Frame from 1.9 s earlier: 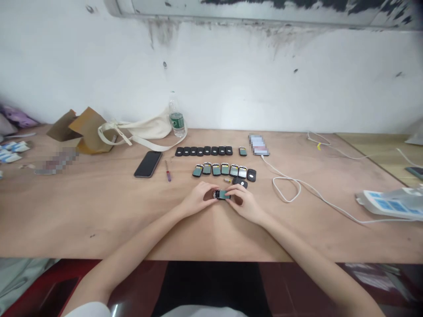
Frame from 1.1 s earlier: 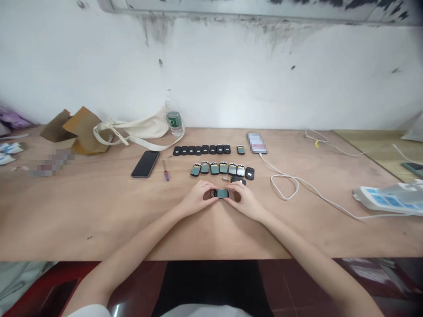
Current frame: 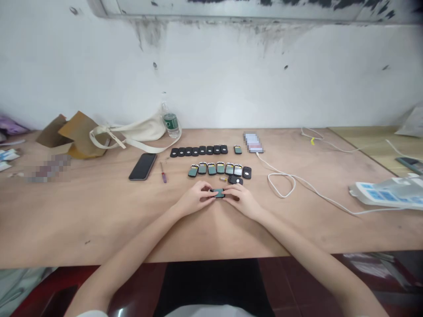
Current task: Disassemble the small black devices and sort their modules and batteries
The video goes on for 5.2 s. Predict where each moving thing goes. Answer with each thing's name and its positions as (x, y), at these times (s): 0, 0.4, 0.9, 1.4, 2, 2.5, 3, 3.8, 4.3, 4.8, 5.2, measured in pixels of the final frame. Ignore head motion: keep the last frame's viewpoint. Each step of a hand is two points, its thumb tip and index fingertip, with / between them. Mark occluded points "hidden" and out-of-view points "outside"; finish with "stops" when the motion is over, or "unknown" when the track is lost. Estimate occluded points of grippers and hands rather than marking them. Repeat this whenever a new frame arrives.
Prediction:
left hand: (214, 199)/(219, 194) (215, 199)/(220, 194) (214, 197)/(220, 193) (218, 201)/(222, 185) (217, 198)/(218, 186) (218, 199)/(218, 186) (218, 198)/(219, 187) stops
right hand: (225, 198)/(221, 194) (225, 198)/(220, 197) (222, 200)/(220, 197) (225, 196)/(220, 186) (220, 195)/(218, 193) (223, 197)/(216, 195) stops

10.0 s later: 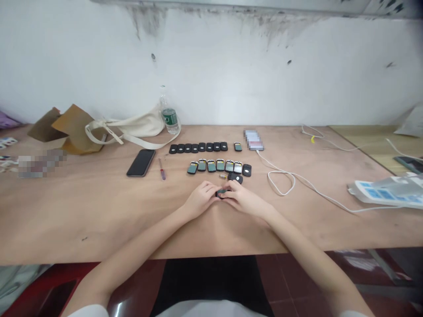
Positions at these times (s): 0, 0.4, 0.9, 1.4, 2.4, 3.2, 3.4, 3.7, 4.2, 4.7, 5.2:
small cylindrical battery: (223, 176) (223, 176) (223, 176) (223, 176) (223, 176) (223, 176) (223, 176) hidden hidden hidden (233, 174)
left hand: (221, 199)/(222, 189) (221, 198)/(221, 184) (218, 190)/(220, 185) (218, 189)/(219, 184) (219, 192)/(219, 185) (222, 192)/(221, 185) (221, 188)/(221, 183) (221, 187)/(219, 180) (218, 187)/(219, 183) (219, 196)/(221, 191) (219, 195)/(221, 193)
right hand: (225, 199)/(218, 198) (226, 198)/(218, 195) (225, 198)/(217, 193) (227, 194)/(219, 190) (224, 197)/(216, 192) (222, 193)/(223, 187) (224, 189)/(222, 184) (222, 192)/(220, 180) (223, 189)/(220, 182) (225, 174)/(224, 177) (235, 174)/(231, 170)

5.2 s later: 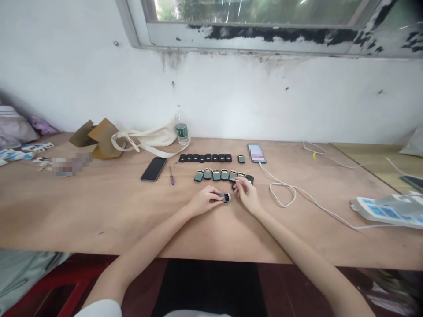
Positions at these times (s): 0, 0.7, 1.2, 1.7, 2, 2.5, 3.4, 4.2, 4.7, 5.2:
opened key fob with green circuit board: (225, 197) (223, 197) (222, 196) (223, 196) (222, 195) (221, 196) (224, 195) (224, 193) (243, 159) (242, 159)
small cylindrical battery: (236, 183) (226, 194) (226, 195) (225, 197) hidden hidden hidden hidden hidden hidden
left hand: (222, 202)/(224, 200) (222, 202)/(224, 202) (222, 201)/(223, 202) (223, 201)/(223, 202) (223, 201)/(224, 202) (223, 201)/(224, 202) (225, 198)/(225, 194) (225, 196)/(223, 196) (221, 188)/(222, 192) (221, 191)/(222, 196)
right hand: (237, 182)/(234, 179) (226, 191)/(228, 193) (225, 192)/(226, 196) (225, 191)/(227, 196) (225, 191)/(226, 197) (226, 195)/(224, 199) (225, 195)/(223, 194) (221, 203)/(223, 185) (237, 164)/(238, 155) (230, 163)/(227, 150)

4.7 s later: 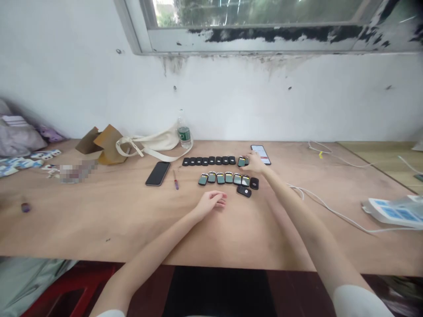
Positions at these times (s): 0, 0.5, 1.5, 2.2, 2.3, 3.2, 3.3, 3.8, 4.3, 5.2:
black key fob: (233, 160) (232, 159) (222, 200) (222, 202) stops
black key fob cover: (244, 191) (244, 191) (244, 191) (243, 195) (243, 198) (260, 185) (259, 184) (258, 185) (261, 190) (271, 201)
black key fob cover: (254, 183) (254, 183) (254, 183) (254, 183) (254, 183) (254, 183) (254, 183) (253, 185) (255, 192) (263, 200)
left hand: (225, 192)/(227, 196) (226, 195)/(227, 200) (229, 209)/(230, 193) (230, 211)/(231, 194) (230, 211)/(231, 194) (232, 213)/(229, 190) (231, 213)/(228, 188) (239, 191)/(242, 181) (252, 161)/(250, 160) (266, 208)/(269, 199)
right hand: (241, 167)/(241, 158) (234, 166)/(230, 153) (255, 184)/(255, 176) (244, 200)/(245, 199) (245, 202)/(247, 202) (254, 191)/(255, 179) (254, 190)/(252, 179) (256, 189)/(254, 182) (257, 197)/(255, 187) (265, 208)/(260, 192)

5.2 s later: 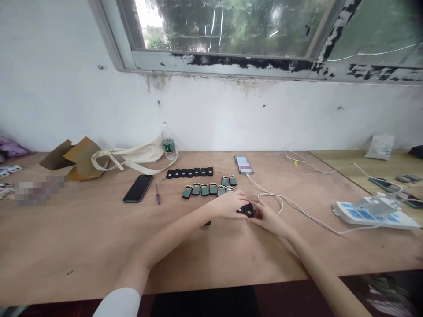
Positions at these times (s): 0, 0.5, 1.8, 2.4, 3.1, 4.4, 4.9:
black key fob: (208, 223) (208, 223) (208, 223) (206, 217) (205, 217) (209, 210) (211, 207)
black key fob cover: (252, 210) (257, 187) hidden (227, 169) (223, 169) stops
black key fob cover: (246, 210) (236, 188) hidden (220, 171) (214, 172) stops
left hand: (249, 218)/(251, 209) (238, 195)/(239, 182) (205, 169)/(211, 163) (203, 208)/(214, 203) (207, 215)/(213, 204) (217, 214)/(215, 206) (217, 216)/(214, 199)
right hand: (249, 218)/(244, 202) (256, 192)/(256, 181) unknown

